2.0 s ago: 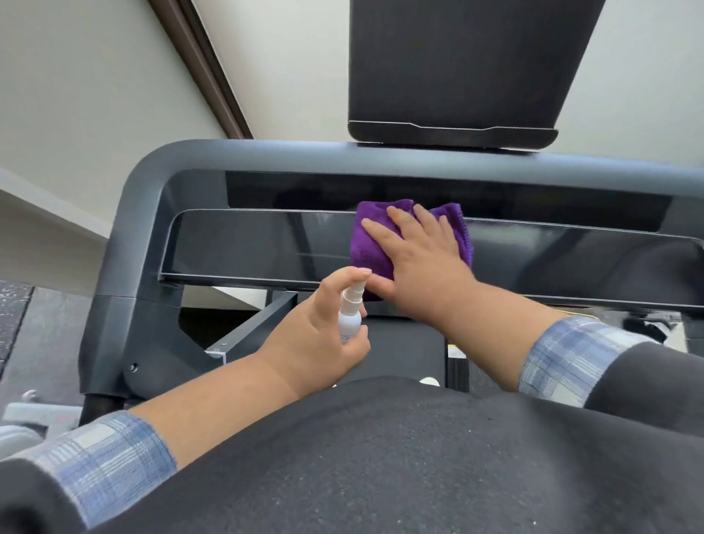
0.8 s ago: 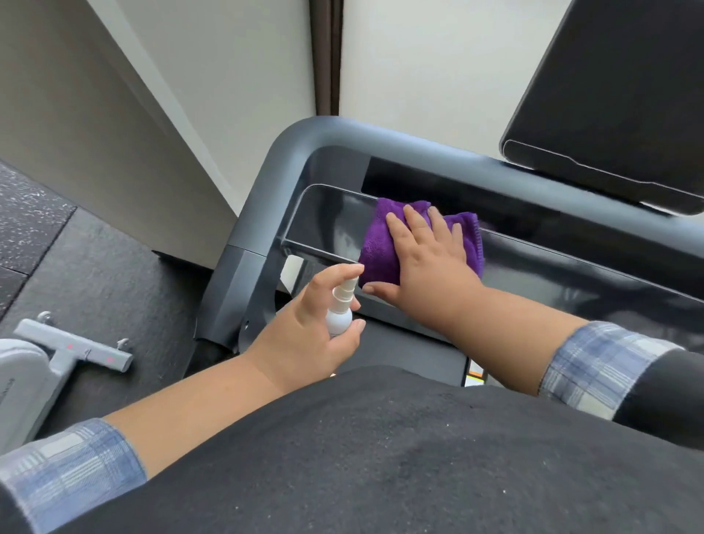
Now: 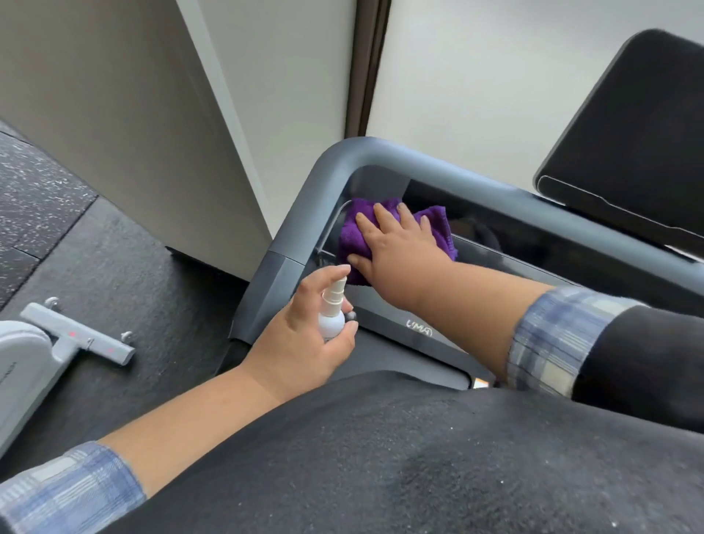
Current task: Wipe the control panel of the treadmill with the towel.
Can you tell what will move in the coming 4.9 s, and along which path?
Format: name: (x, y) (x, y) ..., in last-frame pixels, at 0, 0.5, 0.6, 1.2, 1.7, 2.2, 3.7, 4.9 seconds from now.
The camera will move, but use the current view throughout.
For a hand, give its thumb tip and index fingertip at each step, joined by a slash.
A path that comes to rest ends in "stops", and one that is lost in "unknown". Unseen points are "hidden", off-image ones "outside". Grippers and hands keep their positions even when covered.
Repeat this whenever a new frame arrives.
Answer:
purple towel: (391, 229) (381, 236) (381, 236) (373, 239) (386, 224) (398, 223) (614, 317) outside
small white disinfectant spray bottle: (331, 320) (348, 314) (346, 315) (326, 320) (321, 302) (344, 305) (582, 393) outside
left hand: (353, 326)/(350, 272) (370, 320)/(369, 260) (369, 320)/(368, 260) (350, 326)/(350, 263) (344, 307)/(346, 251) (362, 311)/(378, 256) (575, 398)/(660, 372) outside
right hand: (348, 253)/(360, 209) (348, 283)/(335, 239) (348, 282)/(338, 240) (333, 278)/(337, 227) (336, 249)/(360, 203) (351, 241)/(369, 202) (567, 323)/(568, 292) outside

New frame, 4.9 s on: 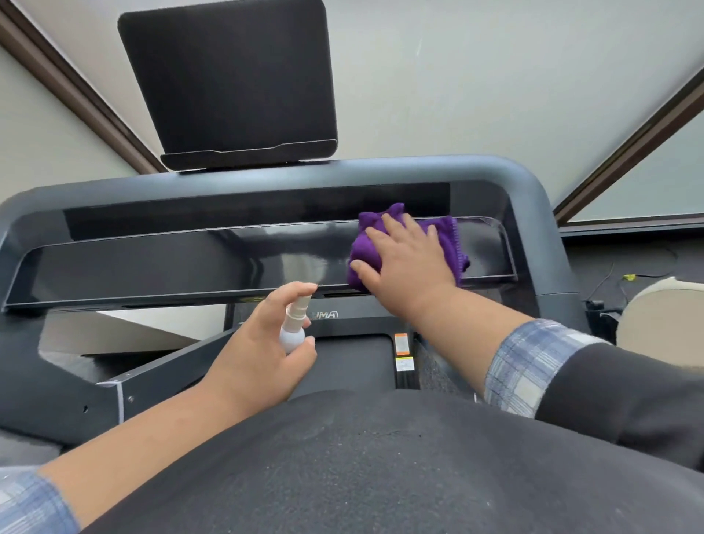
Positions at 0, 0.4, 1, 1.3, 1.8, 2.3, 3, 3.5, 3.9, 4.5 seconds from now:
purple towel: (405, 240) (431, 236) (448, 231) (413, 229) (325, 229) (193, 236) (68, 252) (45, 274) (53, 238) outside
small white disinfectant spray bottle: (292, 336) (322, 322) (330, 316) (293, 318) (206, 321) (46, 340) outside outside outside outside
left hand: (309, 340)/(322, 291) (338, 328)/(355, 279) (345, 322)/(360, 269) (311, 324)/(322, 271) (227, 329)/(229, 277) (75, 344)/(69, 290) outside outside outside outside
right hand: (356, 260)/(370, 225) (418, 265)/(400, 241) (415, 258)/(432, 218) (373, 255)/(398, 215) (280, 254)/(314, 215) (149, 262)/(188, 222) (23, 281)/(49, 237) (43, 328)/(16, 285) (54, 271)/(49, 221) outside

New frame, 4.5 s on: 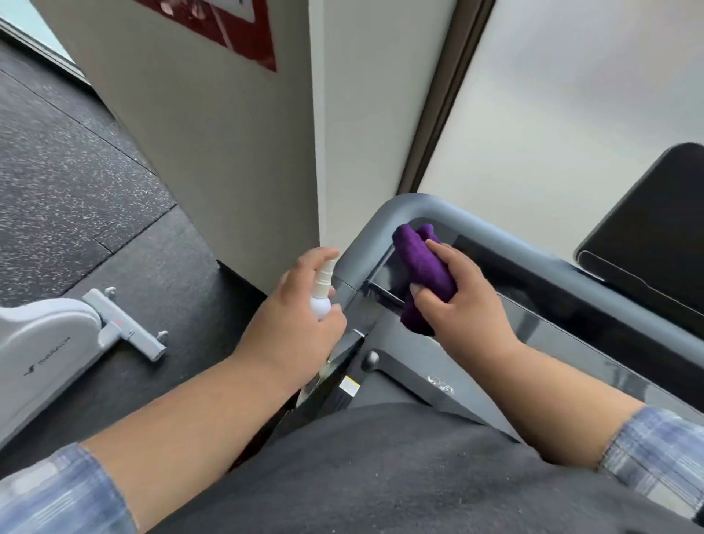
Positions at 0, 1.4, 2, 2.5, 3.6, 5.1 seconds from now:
purple towel: (424, 270) (383, 206) (383, 211) (481, 230) (406, 197) (468, 315)
small white disinfectant spray bottle: (320, 304) (265, 344) (335, 292) (347, 287) (287, 299) hidden
left hand: (336, 304)/(343, 253) (289, 336)/(284, 294) (354, 291)/(360, 248) (366, 288)/(375, 244) (309, 294)/(303, 252) (380, 247)/(382, 216)
right hand: (416, 285)/(424, 240) (370, 233)/(371, 210) (368, 241)/(370, 213) (462, 254)/(481, 215) (399, 212)/(400, 189) (466, 324)/(463, 294)

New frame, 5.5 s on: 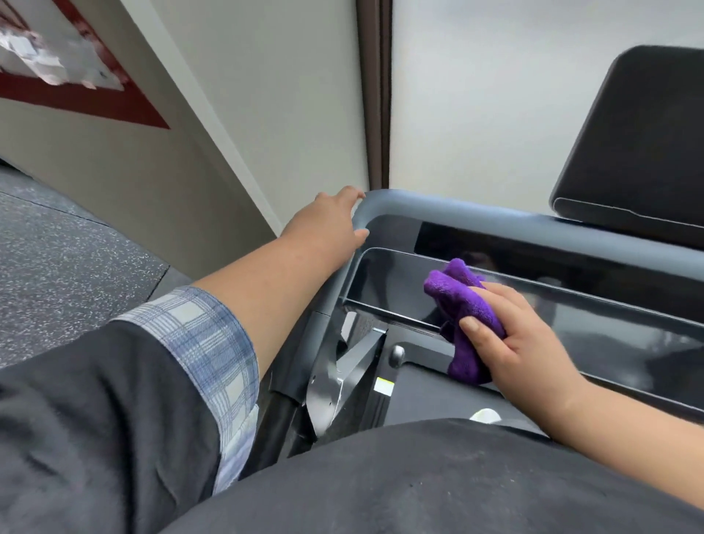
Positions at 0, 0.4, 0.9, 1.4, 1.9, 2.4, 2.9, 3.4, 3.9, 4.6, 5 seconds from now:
purple towel: (464, 312) (467, 309) (462, 207) (397, 195) (296, 325) (322, 261) (315, 261) (283, 353) (349, 208) (362, 202) (476, 224)
small white disinfectant spray bottle: hidden hidden (354, 316) (343, 363) (338, 426) (326, 471) (336, 465) (362, 463) (359, 460) (352, 445) (395, 394)
left hand: (365, 227)/(358, 194) (413, 214)/(412, 191) (380, 314)/(372, 267) (369, 355)/(356, 308) (364, 413)/(354, 364) (355, 455)/(344, 399) (366, 447)/(356, 393) (388, 440)/(375, 386) (386, 437)/(373, 383) (379, 431)/(371, 374) (429, 396)/(441, 334)
right hand: (464, 321)/(451, 289) (467, 314)/(450, 286) (439, 226)/(462, 188) (389, 212)/(394, 184) (306, 377)/(281, 346) (311, 302)/(305, 277) (310, 282)/(299, 261) (288, 407)/(278, 375) (350, 218)/(346, 200) (360, 220)/(367, 201) (456, 257)/(458, 218)

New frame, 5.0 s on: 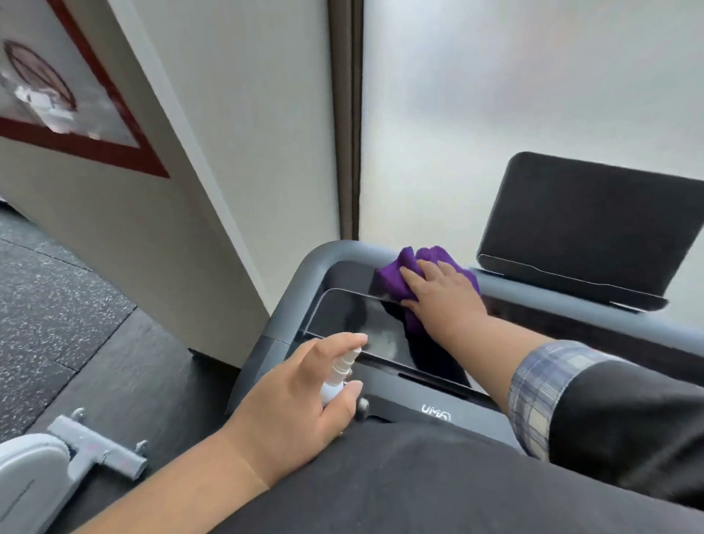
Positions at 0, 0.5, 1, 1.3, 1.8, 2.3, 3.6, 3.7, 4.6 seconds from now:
purple towel: (418, 271) (484, 296) (484, 324) (527, 311) outside outside outside outside outside
small white disinfectant spray bottle: (331, 389) (425, 396) (494, 397) (551, 403) (681, 419) outside hidden hidden outside
left hand: (359, 393)/(368, 340) (450, 417)/(480, 369) (519, 421)/(547, 374) (563, 421)/(615, 383) (691, 433)/outside outside outside outside outside
right hand: (402, 298)/(404, 266) (471, 321)/(470, 291) (492, 368)/(474, 344) (517, 342)/(523, 302) outside outside outside outside outside

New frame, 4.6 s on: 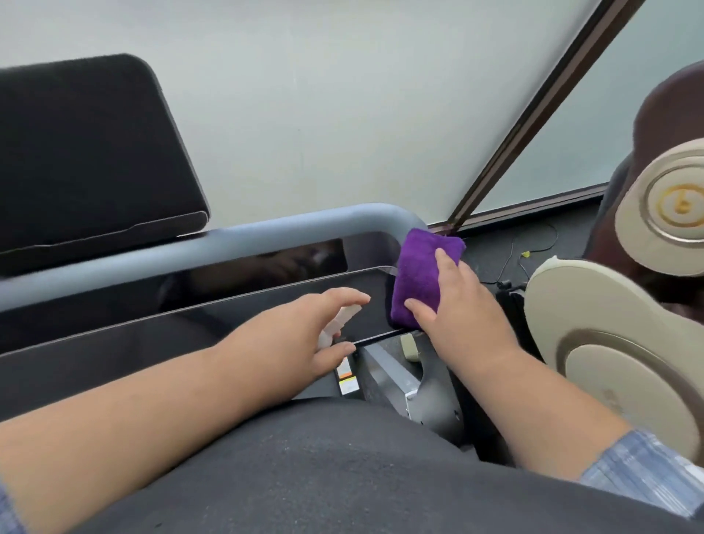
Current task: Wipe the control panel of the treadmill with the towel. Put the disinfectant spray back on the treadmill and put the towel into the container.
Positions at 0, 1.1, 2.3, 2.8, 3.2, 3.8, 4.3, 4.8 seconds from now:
purple towel: (421, 275) (358, 215) (269, 236) (404, 255) (431, 305) (473, 440) outside outside
small white disinfectant spray bottle: (328, 335) (309, 335) (313, 363) (367, 380) (396, 419) outside outside outside
left hand: (356, 340)/(369, 291) (340, 344)/(363, 301) (338, 373)/(370, 327) (391, 389)/(429, 358) (416, 435)/(479, 420) outside outside unknown
right hand: (407, 300)/(442, 249) (349, 245)/(355, 189) (267, 270)/(257, 217) (392, 280)/(417, 229) (425, 343)/(450, 288) (463, 472)/(501, 425) outside outside

